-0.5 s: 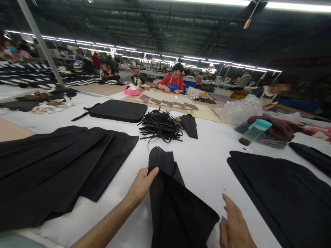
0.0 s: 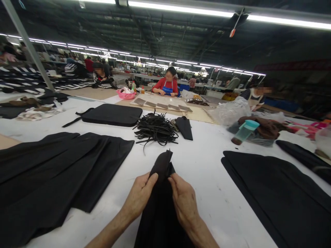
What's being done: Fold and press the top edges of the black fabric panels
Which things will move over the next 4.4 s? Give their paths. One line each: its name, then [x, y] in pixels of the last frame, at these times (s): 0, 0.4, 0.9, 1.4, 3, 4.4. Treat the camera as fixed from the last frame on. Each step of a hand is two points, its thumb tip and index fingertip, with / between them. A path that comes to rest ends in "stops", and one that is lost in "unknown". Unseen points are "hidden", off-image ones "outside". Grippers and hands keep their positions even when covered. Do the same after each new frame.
black fabric panel: [161, 210] [170, 208] [169, 223] [181, 216] [167, 241] [164, 246]
left hand: [158, 174]/[157, 186] [123, 167]/[126, 173] [123, 176]/[122, 172] [166, 234]/[168, 198] [127, 223]/[139, 220] [157, 179]/[154, 184]
right hand: [173, 177]/[171, 186] [224, 181]/[226, 191] [225, 198]/[227, 207] [231, 200]/[223, 188] [208, 232]/[205, 221] [173, 180]/[177, 182]

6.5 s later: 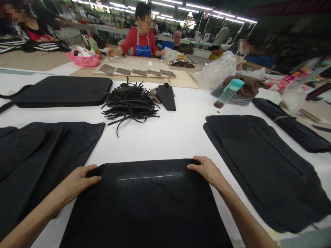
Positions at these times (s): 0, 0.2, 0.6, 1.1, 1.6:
black fabric panel: [147, 210] [147, 209] [147, 204] [150, 203] [152, 199]
left hand: [105, 177]/[103, 174] [101, 178]/[99, 176] [102, 180]/[104, 165] [110, 173]/[109, 165] [109, 171]/[108, 167]
right hand: [190, 165]/[191, 164] [190, 162]/[190, 164] [193, 158]/[193, 165] [197, 179]/[185, 168] [197, 176]/[186, 166]

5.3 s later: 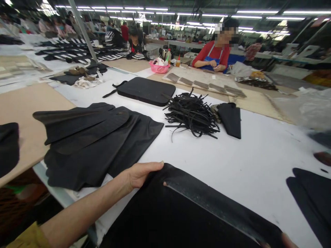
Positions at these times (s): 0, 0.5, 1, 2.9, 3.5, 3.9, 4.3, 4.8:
black fabric panel: [178, 224] [195, 247] outside [177, 187] outside stops
thin black strip: hidden hidden hidden hidden hidden [181, 164] [211, 205] [198, 213]
small tangle of black strips: hidden hidden hidden [183, 129] [189, 135] [193, 138] [198, 159] [198, 159]
left hand: [166, 166]/[170, 175] [172, 196]/[176, 180] [168, 184]/[171, 171] [152, 165]/[155, 170] unknown

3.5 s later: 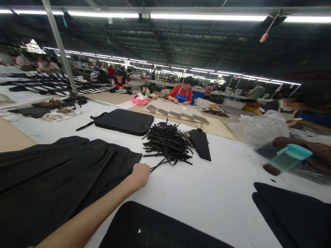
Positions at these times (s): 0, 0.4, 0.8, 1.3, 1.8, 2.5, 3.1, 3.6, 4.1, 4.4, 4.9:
thin black strip: hidden [156, 199] [184, 244] outside outside outside outside outside outside outside outside
thin black strip: hidden [156, 199] hidden hidden hidden outside outside outside hidden hidden hidden
small tangle of black strips: [164, 164] [168, 167] [176, 190] stops

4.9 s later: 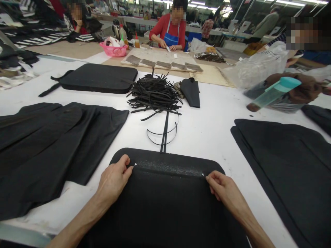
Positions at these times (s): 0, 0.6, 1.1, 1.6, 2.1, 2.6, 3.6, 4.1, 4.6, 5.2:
thin black strip: hidden [79, 199] [79, 204] [102, 192] [94, 191] [64, 210] [36, 233] [105, 212] [156, 197] [159, 188]
left hand: [130, 167]/[128, 168] [121, 183]/[137, 172] [121, 185]/[135, 171] [138, 187]/[152, 174] [132, 185]/[148, 172] [109, 187]/[124, 173] [111, 178]/[116, 159] [148, 182]/[155, 173] [145, 202]/[149, 198] [148, 179]/[146, 186]
right hand: [206, 176]/[208, 184] [207, 177]/[208, 184] [207, 176]/[213, 182] [190, 187]/[179, 176] [190, 189]/[178, 175] [199, 191]/[190, 179] [211, 192]/[208, 184] unknown

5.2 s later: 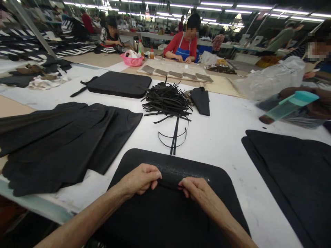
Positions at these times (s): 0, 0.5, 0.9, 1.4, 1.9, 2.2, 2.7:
thin black strip: [171, 186] [173, 183] [177, 170] stops
left hand: [161, 175]/[159, 183] [150, 175]/[150, 180] [145, 159]/[146, 164] [142, 159]/[140, 163] stops
right hand: [181, 179]/[187, 199] [194, 187]/[197, 193] [209, 177]/[210, 183] [208, 174]/[212, 184] stops

